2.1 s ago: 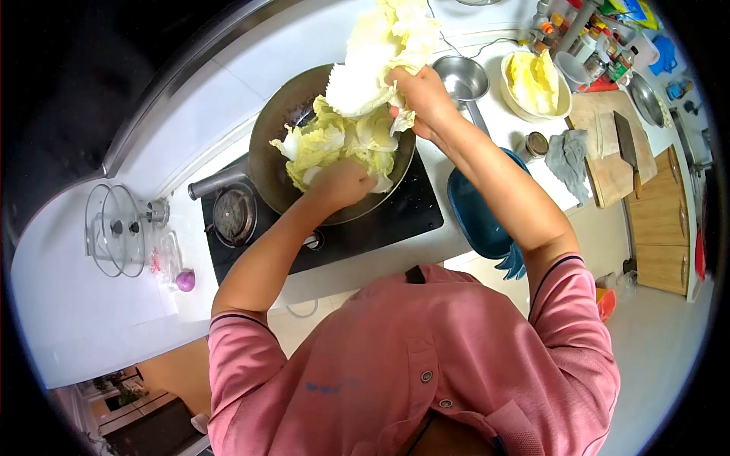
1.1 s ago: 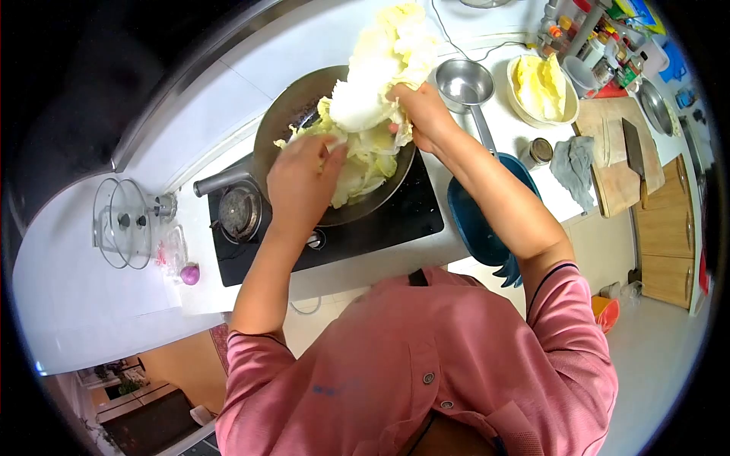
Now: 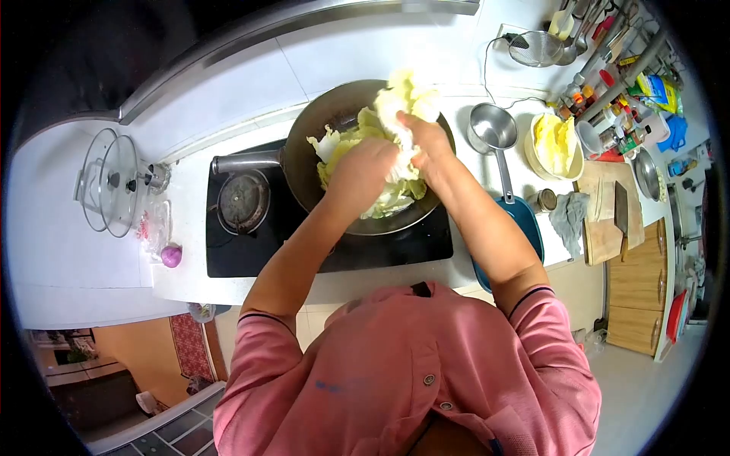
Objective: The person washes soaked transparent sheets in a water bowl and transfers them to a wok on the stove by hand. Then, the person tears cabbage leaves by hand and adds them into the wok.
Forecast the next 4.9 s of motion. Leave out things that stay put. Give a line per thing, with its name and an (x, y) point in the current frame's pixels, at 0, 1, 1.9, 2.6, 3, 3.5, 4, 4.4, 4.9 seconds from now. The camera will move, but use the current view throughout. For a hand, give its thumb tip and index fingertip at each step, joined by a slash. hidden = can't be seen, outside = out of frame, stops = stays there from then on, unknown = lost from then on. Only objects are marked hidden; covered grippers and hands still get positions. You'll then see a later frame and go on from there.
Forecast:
bunch of pale napa cabbage leaves: (405, 123) (469, 114) (458, 116) (453, 113) (408, 107) (392, 123) (401, 135) (463, 96) (509, 121)
left hand: (381, 168)/(395, 149) (348, 121)/(348, 120) (320, 155)/(319, 158) (321, 170)/(322, 171) (404, 126)/(403, 135) (383, 152)/(380, 149) (374, 158)/(381, 134) (359, 154)/(355, 134) (381, 100)/(377, 86)
right hand: (399, 114)/(396, 114) (459, 115)/(461, 102) (449, 116)/(451, 101) (442, 115)/(442, 102) (408, 115)/(400, 108) (392, 121)/(391, 109) (390, 120)/(385, 116) (448, 84)/(449, 79) (491, 111)/(491, 105)

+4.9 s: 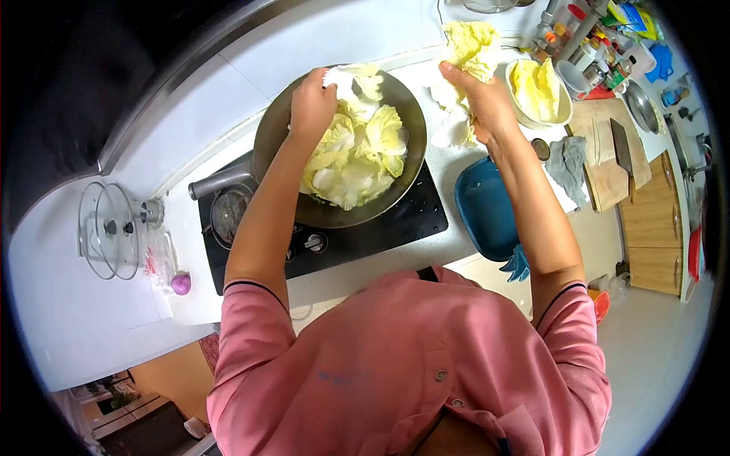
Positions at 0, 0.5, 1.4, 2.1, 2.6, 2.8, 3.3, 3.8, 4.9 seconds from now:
bunch of pale napa cabbage leaves: (468, 74) (371, 95) (346, 104) (363, 80) (448, 64) (434, 84) (364, 123) stops
bunch of yellow napa cabbage leaves: (536, 89) (536, 89) (536, 89) (536, 89) (536, 89) (536, 89) (536, 89) (536, 89) (517, 90)
left hand: (332, 86)/(326, 73) (338, 113)/(340, 118) (320, 128)/(315, 122) (341, 139)/(331, 143) (400, 145)/(397, 133) (383, 109)/(377, 96) (344, 146)/(335, 130) (405, 153)/(409, 130) (493, 172)/(494, 157)
right hand: (443, 68)/(444, 62) (360, 113)/(350, 109) (331, 110)/(334, 107) (347, 92)/(351, 87) (442, 79)/(443, 69) (431, 110)/(432, 86) (380, 124)/(385, 106) (538, 128)/(536, 120) (524, 104)/(528, 99)

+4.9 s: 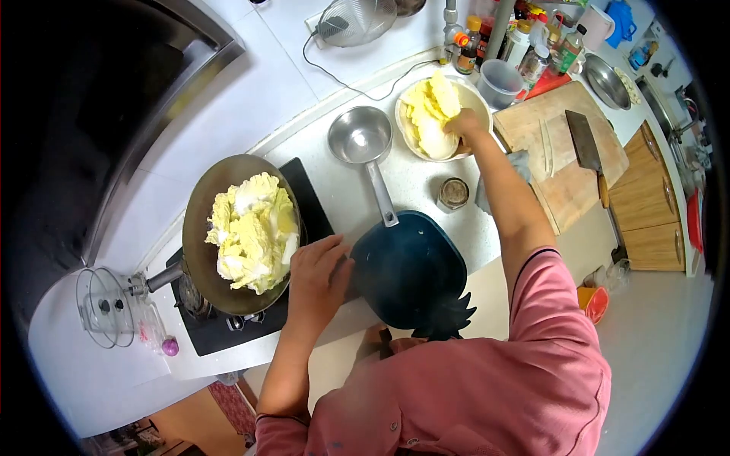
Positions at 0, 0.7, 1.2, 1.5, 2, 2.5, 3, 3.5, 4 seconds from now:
bunch of yellow napa cabbage leaves: (433, 115) (449, 96) (209, 209) (201, 218) (196, 214) (194, 219) (212, 285) (228, 248) (241, 248)
left hand: (348, 264)/(347, 247) (330, 261)/(330, 245) (185, 238)/(182, 219) (181, 245)/(182, 226) (181, 236)/(173, 217) (176, 237)/(172, 223) (210, 275)/(210, 257) (200, 245)/(199, 231) (195, 245)/(207, 230)
right hand: (444, 130)/(452, 120) (450, 116)/(447, 98) (191, 230)/(203, 216) (169, 231)/(200, 202) (199, 250)/(185, 214) (190, 255)/(202, 234) (186, 266)/(191, 257) (199, 197)/(205, 206) (198, 219)/(202, 198)

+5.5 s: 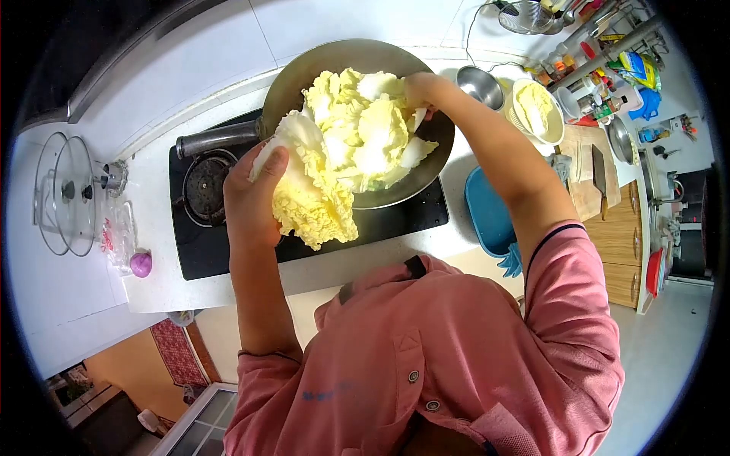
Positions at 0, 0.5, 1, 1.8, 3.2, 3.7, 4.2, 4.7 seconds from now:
bunch of yellow napa cabbage leaves: (306, 185) (317, 180) (319, 173) (321, 140) (274, 140) (330, 123) (409, 119) (442, 126)
left hand: (282, 150)/(280, 142) (293, 142)/(294, 133) (294, 135)/(291, 127) (291, 99)/(301, 91) (230, 104)/(240, 97) (278, 92)/(296, 83) (384, 73)/(384, 72) (426, 79)/(416, 77)
right hand: (417, 105)/(417, 107) (422, 102)/(420, 102) (420, 117)/(420, 115) (411, 125)/(405, 113) (389, 189)/(382, 186) (439, 101)/(434, 97) (528, 114)/(527, 108) (508, 122)/(508, 118)

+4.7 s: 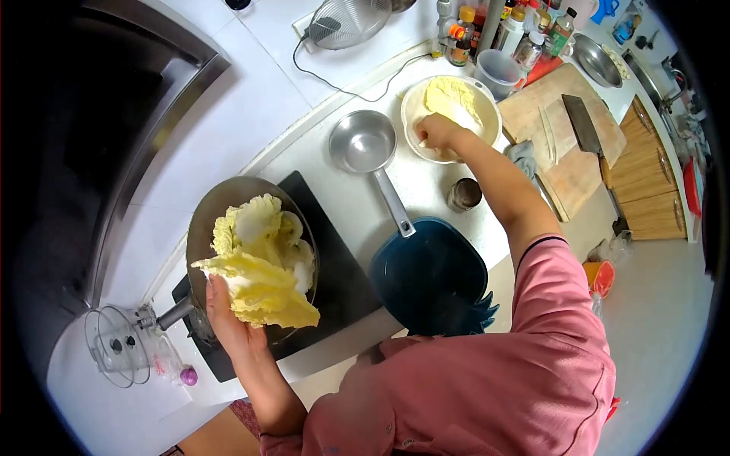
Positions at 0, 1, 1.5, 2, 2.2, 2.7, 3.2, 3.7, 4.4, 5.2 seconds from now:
bunch of yellow napa cabbage leaves: (260, 290) (265, 298) (279, 278) (261, 296) (258, 307) (249, 321) (218, 327) (215, 338) (189, 337) (197, 370)
single napa cabbage leaf: (453, 103) (453, 103) (447, 99) (450, 105) (450, 105) (461, 93) (200, 288) (193, 296) (153, 304) (159, 328)
cream plastic bowl: (451, 119) (451, 119) (451, 119) (463, 128) (463, 127) (454, 121) stops
left hand: (212, 276)/(220, 258) (216, 289)/(220, 269) (232, 263)/(235, 246) (212, 287)/(214, 269) (208, 303)/(211, 285) (205, 317)/(205, 296) (180, 304)/(184, 277) (181, 321)/(180, 300) (155, 333)/(155, 314) (165, 357)/(162, 344)
right hand: (427, 145)/(426, 140) (441, 152)/(436, 147) (462, 112)/(461, 107) (448, 126)/(450, 120) (450, 124)/(449, 122) (462, 97)/(462, 92) (204, 296)/(195, 291) (206, 320)/(207, 317) (222, 285)/(228, 268) (292, 305)/(296, 302)

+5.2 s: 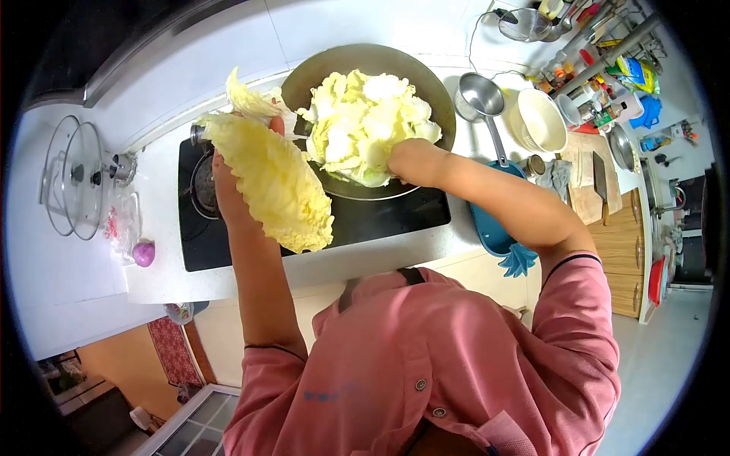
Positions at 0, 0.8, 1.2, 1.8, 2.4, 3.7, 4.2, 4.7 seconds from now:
bunch of yellow napa cabbage leaves: (271, 182) (317, 160) (347, 153) (359, 117) (358, 166) (345, 113) (358, 93) (369, 80)
single napa cabbage leaf: (251, 100) (317, 81) (339, 86) (344, 62) hidden hidden hidden hidden
left hand: (229, 139)/(242, 119) (276, 122)/(288, 94) (320, 98)/(310, 88) (308, 79)/(338, 46) (372, 125)/(375, 115) (320, 76)/(313, 75) (336, 101)/(320, 78) (321, 81)/(312, 67)
right hand: (403, 173)/(407, 173) (449, 80)/(449, 85) (532, 80)/(532, 78) (510, 72)/(513, 73) (356, 82)/(345, 95) (357, 104)/(357, 87) (390, 81)/(391, 72) (428, 63)/(428, 64)

